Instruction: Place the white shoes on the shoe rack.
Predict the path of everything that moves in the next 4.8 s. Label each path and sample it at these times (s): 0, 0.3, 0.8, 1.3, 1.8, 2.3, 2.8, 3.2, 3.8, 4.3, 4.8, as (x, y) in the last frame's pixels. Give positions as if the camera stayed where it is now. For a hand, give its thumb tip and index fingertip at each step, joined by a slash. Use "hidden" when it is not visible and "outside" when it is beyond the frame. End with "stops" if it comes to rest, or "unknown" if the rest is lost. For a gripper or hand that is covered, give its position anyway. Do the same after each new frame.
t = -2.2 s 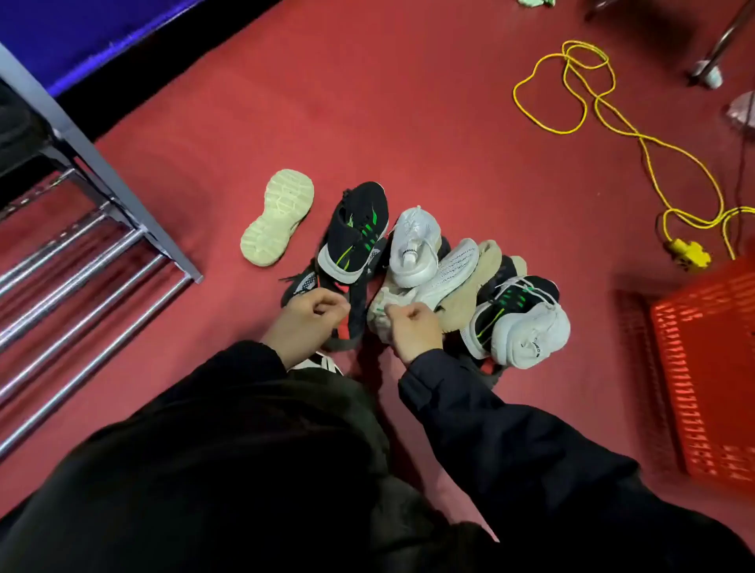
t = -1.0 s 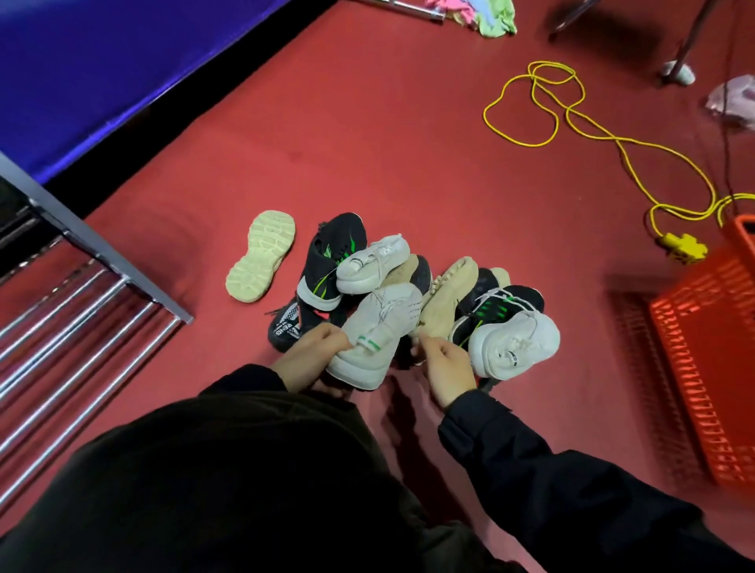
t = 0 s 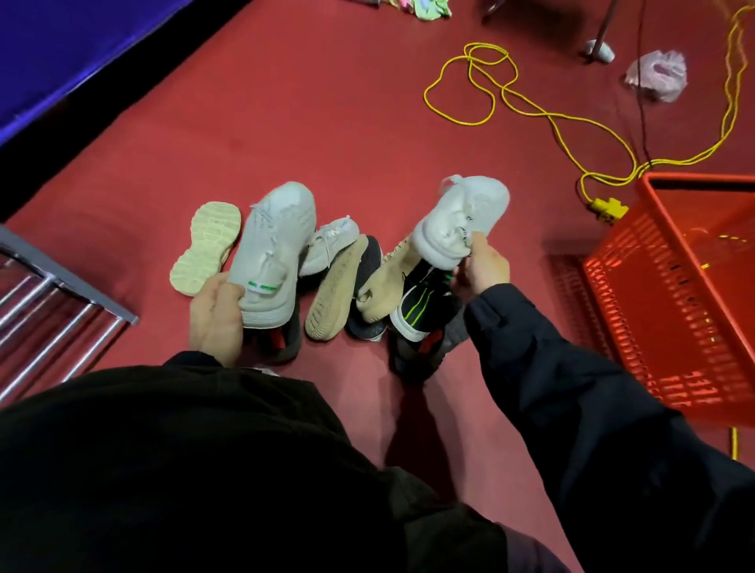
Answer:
white sneaker with green stripe: (272, 254) (286, 267) (286, 272) (268, 256) (192, 244) (230, 255) (138, 257) (143, 269) (195, 271) (194, 276) (203, 272)
plain white sneaker: (462, 219) (367, 262) (367, 262) (367, 262) (367, 262) (372, 266) (375, 231) (376, 258) (376, 258) (400, 212) (383, 244)
beige knit sneaker: (388, 281) (388, 281) (388, 281) (388, 281) (388, 281) (388, 281) (388, 281) (388, 281) (388, 281) (425, 244) (406, 258)
black and green sneaker: (425, 300) (444, 286) (438, 295) (486, 242) (440, 292) (447, 273) (447, 273) (416, 279) (385, 268) stops
left hand: (238, 286)/(249, 283) (248, 294)/(260, 286) (250, 297)/(266, 288) (235, 287)/(247, 287) (180, 289)/(191, 270) (200, 277)/(218, 275) (127, 295)/(136, 289) (129, 303)/(146, 298) (170, 296)/(182, 299) (166, 300)/(179, 301) (180, 295)/(199, 297)
right hand: (470, 237)/(468, 255) (406, 290)/(412, 303) (426, 315)/(438, 319) (504, 239)/(499, 242) (432, 274)/(429, 269) (351, 332)/(351, 276) (368, 266)/(378, 234) (415, 253)/(430, 242) unknown

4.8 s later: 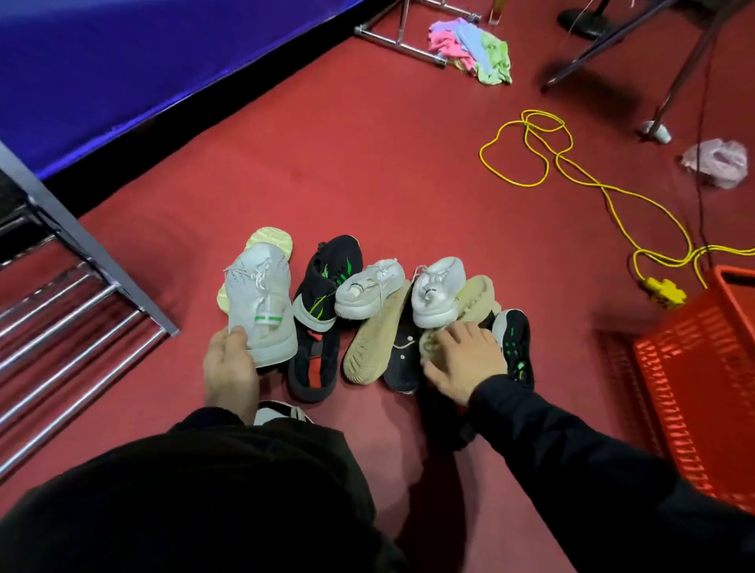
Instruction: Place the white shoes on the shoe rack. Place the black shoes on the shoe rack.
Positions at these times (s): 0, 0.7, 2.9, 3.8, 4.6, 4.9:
white sneaker with green stripe: (262, 304) (272, 326) hidden outside hidden hidden
white sneaker with green stripe: (403, 352) (390, 341) outside outside outside outside
beige knit sneaker: (460, 317) (438, 319) stops
left hand: (238, 325)/(253, 327) (240, 346)/(254, 345) unknown
right hand: (425, 366)/(441, 350) (404, 369)/(402, 347) outside outside outside outside

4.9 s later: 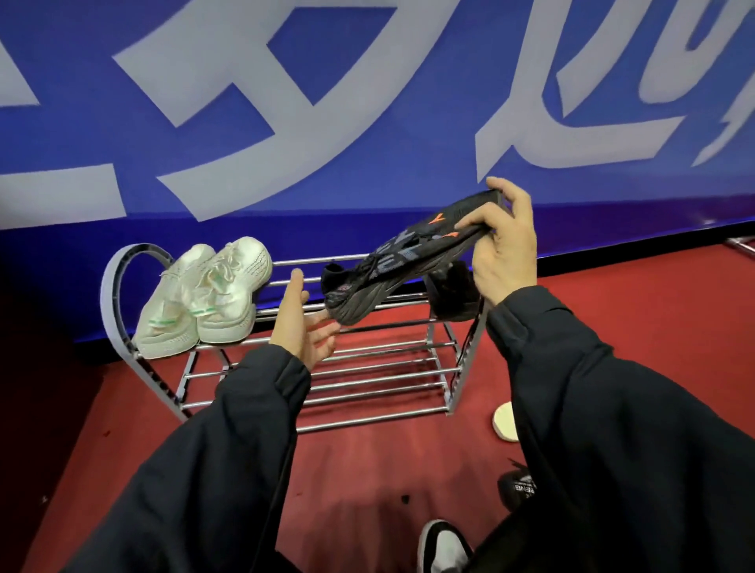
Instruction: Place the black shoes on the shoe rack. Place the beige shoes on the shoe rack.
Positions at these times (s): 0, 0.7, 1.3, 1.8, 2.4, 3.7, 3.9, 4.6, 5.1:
black sneaker with orange marks: (407, 254) (385, 278) (392, 277) (388, 274) (395, 282) stops
black sneaker with orange marks: (453, 289) (430, 267) (433, 259) (438, 262) (441, 276) stops
beige knit sneaker: hidden hidden hidden hidden (649, 541) (666, 561) outside outside (663, 518)
left hand: (306, 275)/(327, 293) (393, 301)/(396, 306) (406, 323)/(394, 288) (431, 324)/(419, 302) (478, 453)/(477, 440) outside/(616, 565) (631, 564)/(610, 563) (629, 569)/(622, 568) (586, 517)/(595, 500)
right hand: (492, 248)/(461, 234) (448, 294)/(442, 270) (444, 294)/(426, 284) (449, 307)/(434, 304) (504, 462)/(498, 460) (613, 563)/outside (648, 568)/outside outside outside

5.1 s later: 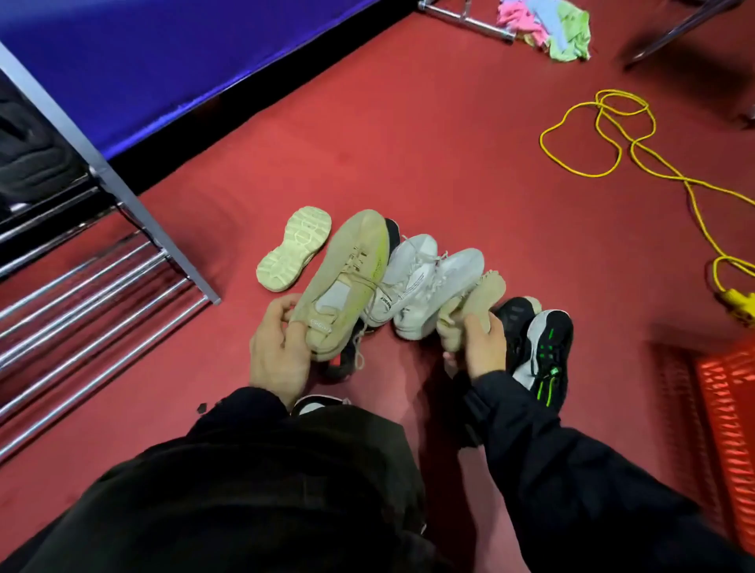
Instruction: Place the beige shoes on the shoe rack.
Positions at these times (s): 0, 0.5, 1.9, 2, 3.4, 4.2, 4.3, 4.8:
beige knit sneaker: (342, 284) (307, 239) outside outside outside outside stops
beige knit sneaker: (471, 311) (430, 235) outside outside outside outside outside outside
left hand: (301, 323)/(311, 302) (271, 294)/(278, 265) outside outside outside outside outside outside
right hand: (465, 318)/(461, 319) (431, 315)/(422, 265) outside outside outside outside outside outside

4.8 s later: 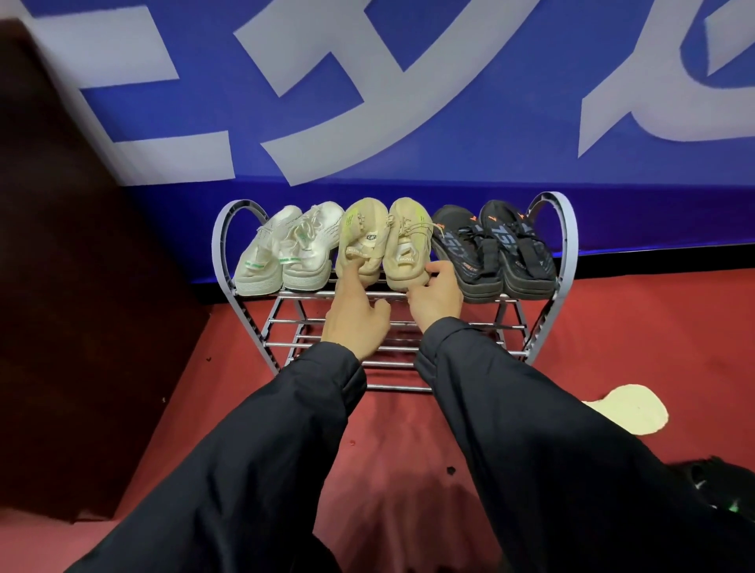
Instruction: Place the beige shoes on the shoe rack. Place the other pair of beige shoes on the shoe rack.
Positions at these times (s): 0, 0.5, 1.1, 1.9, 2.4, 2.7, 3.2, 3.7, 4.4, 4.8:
cream sneaker with pink and grey trim: (625, 410) (625, 410) (625, 410) (617, 403) (687, 497) outside outside outside (589, 463) (517, 436)
cream sneaker with pink and grey trim: hidden hidden hidden outside outside outside outside outside (721, 555) (628, 467)
left hand: (382, 303)/(369, 263) (413, 308)/(412, 292) (576, 454)/(583, 446) (553, 451)/(546, 451) (657, 548)/(640, 507) outside outside outside/(659, 552) (575, 489)/(554, 456) (509, 443)/(499, 436)
right hand: (414, 287)/(421, 271) (453, 260)/(447, 266) (605, 479)/(600, 483) (594, 409)/(620, 411) outside/(652, 561) outside outside outside (693, 554)/(688, 563) (629, 481)/(616, 490)

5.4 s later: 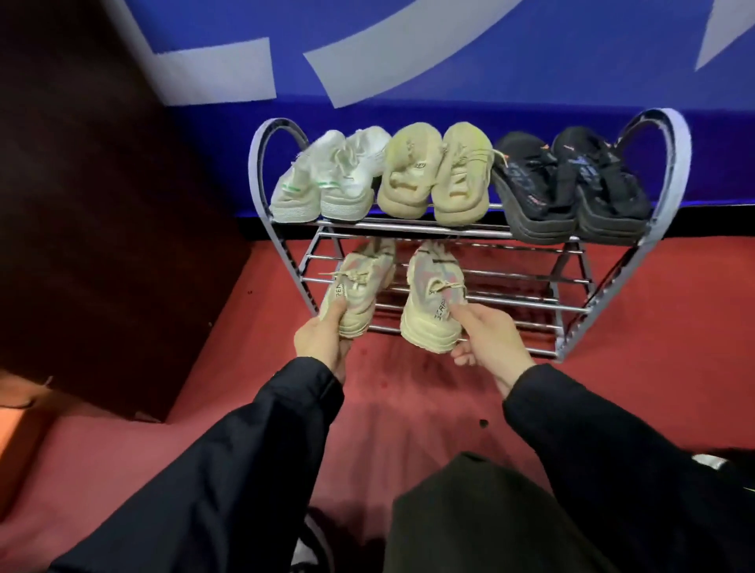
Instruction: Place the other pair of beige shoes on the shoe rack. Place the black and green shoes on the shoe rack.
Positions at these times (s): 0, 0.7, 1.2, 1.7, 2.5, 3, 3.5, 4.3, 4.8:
cream sneaker with pink and grey trim: (359, 287) (313, 235) (315, 234) (317, 240) (370, 266) stops
cream sneaker with pink and grey trim: (433, 295) (366, 245) (355, 243) (352, 244) (399, 262) stops
black and green sneaker: outside outside outside outside outside outside (723, 437) outside (658, 389)
left hand: (350, 304)/(351, 310) (334, 265)/(303, 256) (317, 272)/(307, 251) (328, 282)/(310, 257) (502, 383)/(514, 384) (569, 430)/(579, 431) (720, 451)/(678, 431) outside (622, 392)/(631, 388)
right hand: (450, 305)/(443, 319) (385, 256)/(394, 252) (380, 241)/(379, 259) (366, 259)/(379, 248) (547, 407)/(539, 409) (709, 484)/(754, 490) (697, 482)/(702, 478) outside outside

